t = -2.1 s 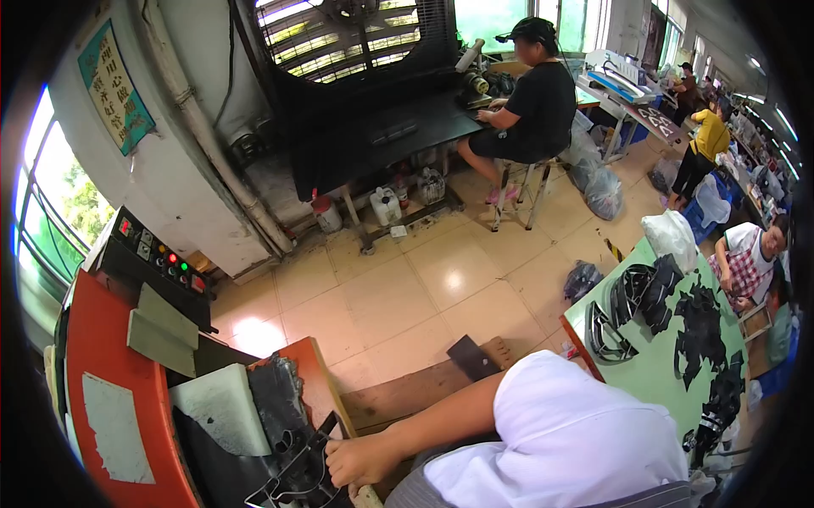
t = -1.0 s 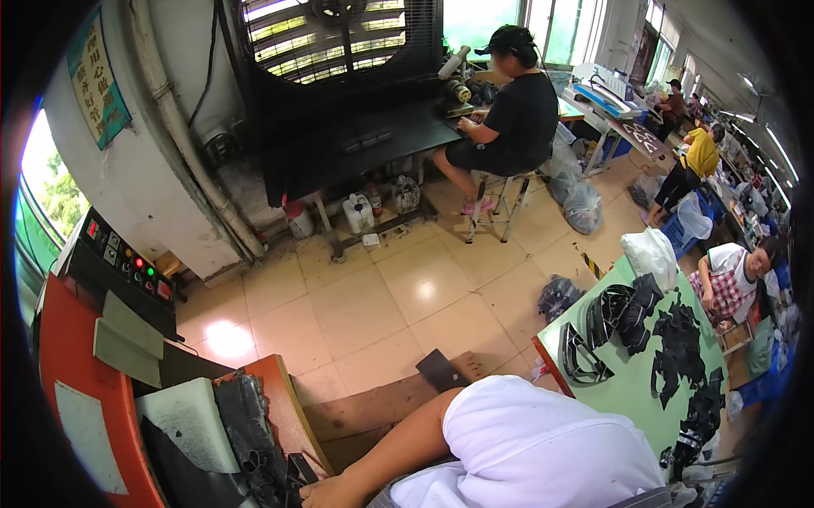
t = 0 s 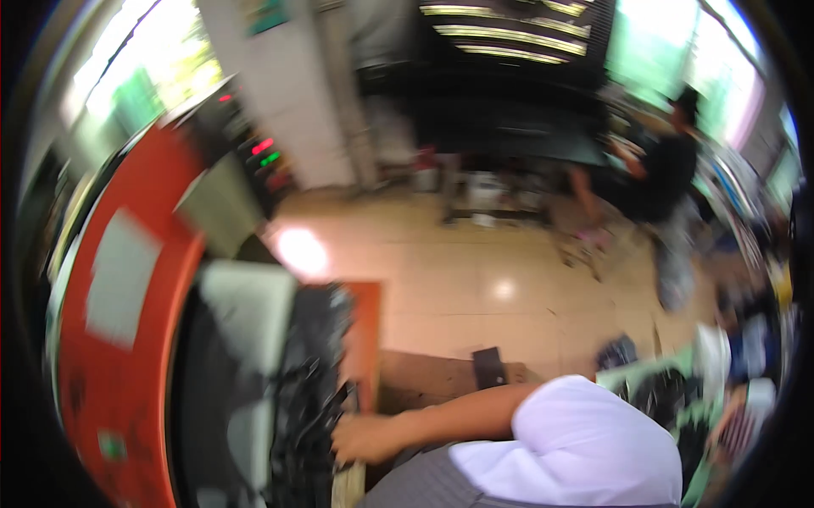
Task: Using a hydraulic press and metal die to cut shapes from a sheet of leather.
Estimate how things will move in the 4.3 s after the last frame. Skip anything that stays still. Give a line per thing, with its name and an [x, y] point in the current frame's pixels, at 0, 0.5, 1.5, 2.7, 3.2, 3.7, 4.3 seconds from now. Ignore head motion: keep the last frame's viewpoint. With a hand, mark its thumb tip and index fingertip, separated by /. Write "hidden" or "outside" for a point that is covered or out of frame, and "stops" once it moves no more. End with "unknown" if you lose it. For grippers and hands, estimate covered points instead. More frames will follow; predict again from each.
large curved metal cutting die: [318, 425] [261, 453] [244, 466] hidden hidden [239, 489] [225, 483]
sliding press table with white cutting board: [267, 394] [267, 394] [267, 394] [267, 394] outside outside [301, 486]
left hand: [304, 468]/[290, 459] outside [282, 495]/[269, 497] unknown
right hand: [360, 462]/[351, 458] [307, 475]/[293, 467] [275, 456]/[260, 445] outside outside outside [217, 490]/[215, 488]

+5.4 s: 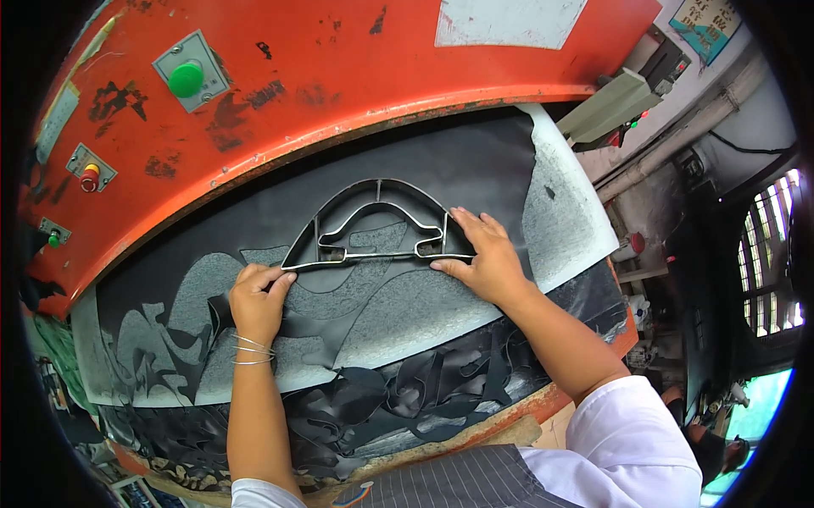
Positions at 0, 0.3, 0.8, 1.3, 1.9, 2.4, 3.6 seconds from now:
large curved metal cutting die: [378, 229] [382, 221] [383, 226] [373, 247] hidden hidden [346, 243]
sliding press table with white cutting board: [369, 362] [369, 362] [369, 362] [369, 362] [369, 362] [325, 383] [377, 354]
left hand: [290, 278]/[282, 271] [293, 274]/[284, 267] [294, 274]/[287, 266] [278, 308]/[269, 292] [85, 379]/[60, 371] [359, 499]/[356, 484] [491, 336]/[486, 295]
right hand: [437, 268]/[454, 211] [442, 261]/[459, 205] [443, 263]/[460, 208] [476, 320]/[513, 266] [154, 338]/[165, 304] [394, 492]/[389, 473] [356, 212]/[347, 199]

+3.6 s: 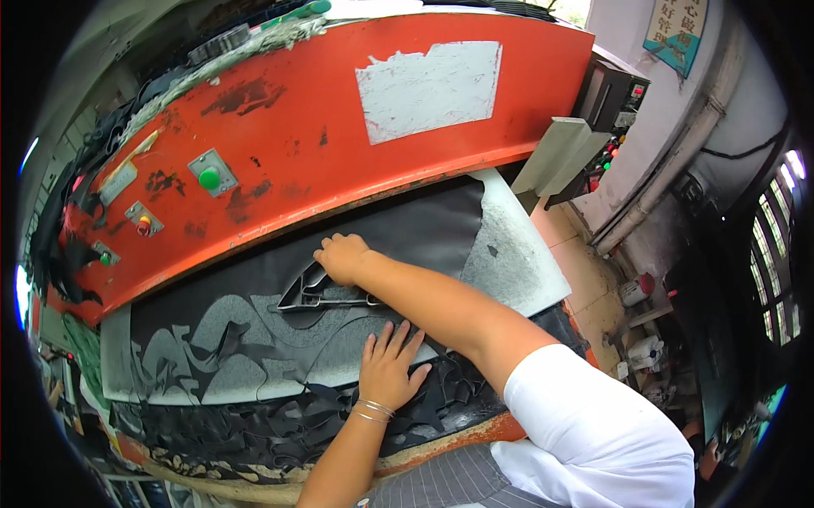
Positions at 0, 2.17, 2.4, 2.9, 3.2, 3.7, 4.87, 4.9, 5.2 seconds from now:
large curved metal cutting die: [324, 290] [421, 258] [420, 264] [446, 276] [441, 269] [440, 268] [443, 270] [443, 270] [447, 260]
left hand: [427, 366]/[420, 332] [449, 378]/[443, 367] [449, 380]/[444, 368] [447, 378]/[443, 366] [420, 347]/[417, 336] [409, 315]/[410, 301] [406, 320]/[408, 307] [406, 320]/[409, 306] [399, 317]/[401, 305]
right hand: [332, 268]/[328, 259] [406, 297]/[418, 277] [453, 270]/[453, 263] [476, 270]/[466, 269] [475, 300]/[468, 261] [458, 340]/[456, 299] [457, 344]/[456, 301] [457, 343]/[457, 301] [452, 342]/[466, 276]

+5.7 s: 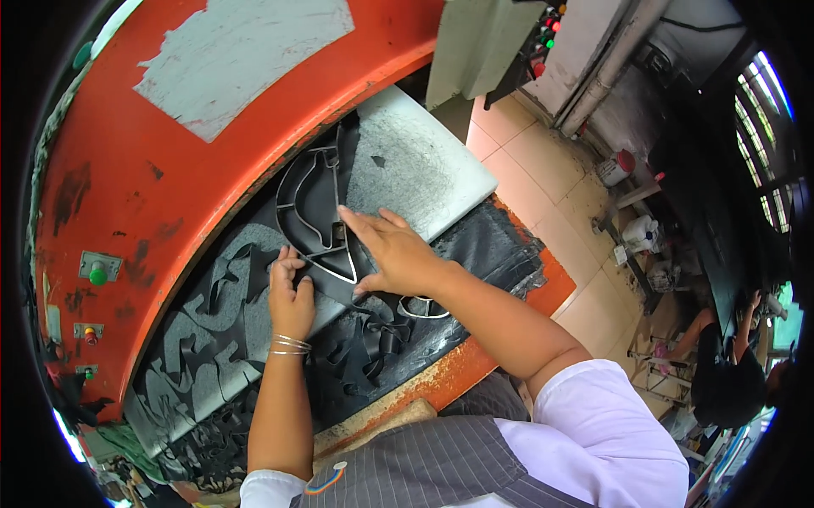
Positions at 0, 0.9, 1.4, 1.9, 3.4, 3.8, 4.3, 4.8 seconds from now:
large curved metal cutting die: [318, 213] [272, 329] hidden hidden [497, 225] [363, 404] outside outside
sliding press table with white cutting board: [331, 330] [331, 330] [331, 330] [303, 357] [239, 484] stops
left hand: [304, 281]/[302, 265] [155, 409]/[145, 411] [166, 441]/[156, 433] [331, 449]/[331, 444] [338, 281]/[319, 255] [403, 402]/[388, 368] outside outside
right hand: [360, 293]/[345, 208] [239, 396]/[198, 350] [211, 434]/[199, 423] [370, 442]/[355, 431] [520, 256]/[515, 213] [431, 426]/[409, 406] outside outside

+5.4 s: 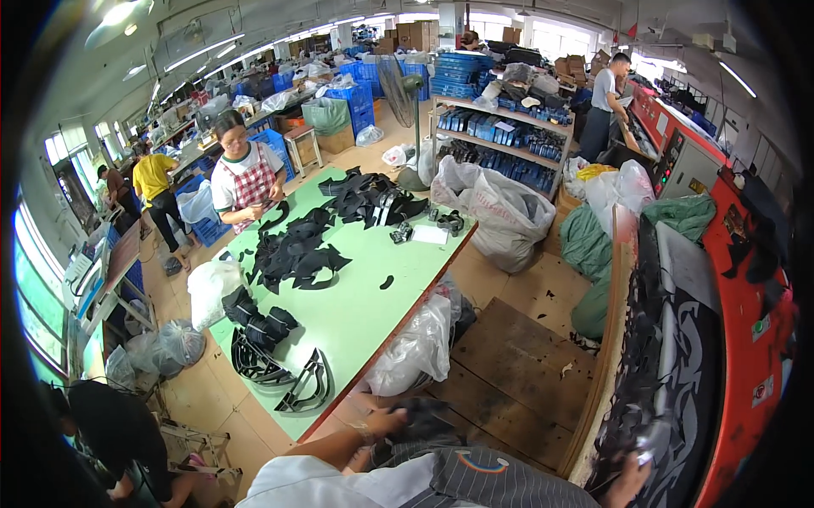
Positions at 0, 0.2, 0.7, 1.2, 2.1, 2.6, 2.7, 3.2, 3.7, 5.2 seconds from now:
large curved metal cutting die: [646, 444] [652, 415] [627, 423] [624, 417] [641, 410] [641, 409] [634, 411] [641, 410] [608, 390] [650, 385]
bunch of cut black leather pieces: [422, 413] [342, 407] [360, 310] [336, 291] [336, 291] [336, 291] [336, 291] [336, 291] [336, 291] hidden
left hand: [409, 414]/[408, 423] [367, 412]/[363, 416] [337, 294]/[337, 302] [376, 385]/[378, 383] [223, 227]/[230, 222] [388, 364]/[397, 367] [393, 327]/[401, 328] [289, 291]/[291, 288] [412, 302]/[415, 307] [651, 378]/[656, 368]
right hand: [626, 457]/[623, 455] [625, 454]/[643, 444] [602, 451]/[615, 445] [601, 448]/[614, 441] [611, 448]/[622, 440] [610, 445]/[624, 436] [608, 447]/[622, 437] [616, 445]/[629, 433] [598, 401]/[618, 387] outside

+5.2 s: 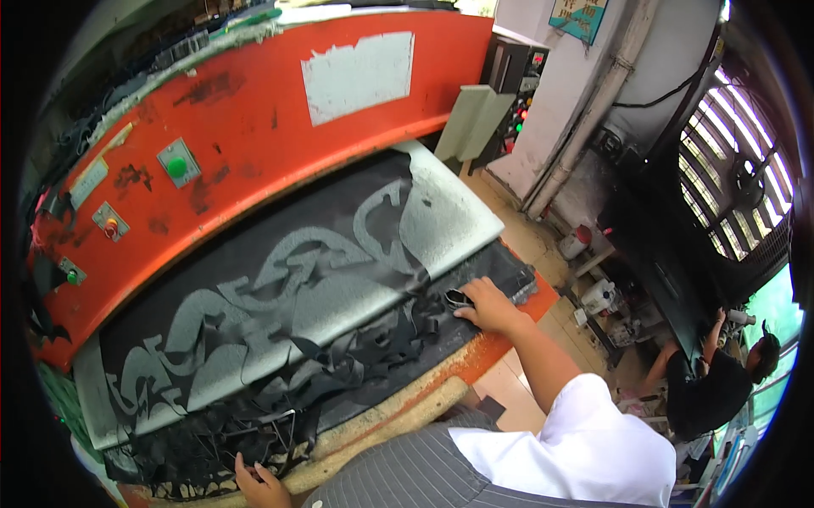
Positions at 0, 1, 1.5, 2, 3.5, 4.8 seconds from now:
small oval metal cutting die: [458, 298] [398, 228] hidden hidden [424, 223] [384, 278]
sliding press table with white cutting board: [318, 356] [259, 396] [249, 410] [274, 413] [306, 372] [281, 378]
left hand: [260, 468]/[242, 459] [212, 461]/[189, 448] [93, 372]/[75, 369] [261, 477]/[258, 481] stops
right hand: [455, 319]/[463, 293] [387, 242]/[403, 221] [173, 281]/[187, 253] [343, 474]/[355, 448] [422, 234]/[425, 219] [389, 295]/[391, 267]

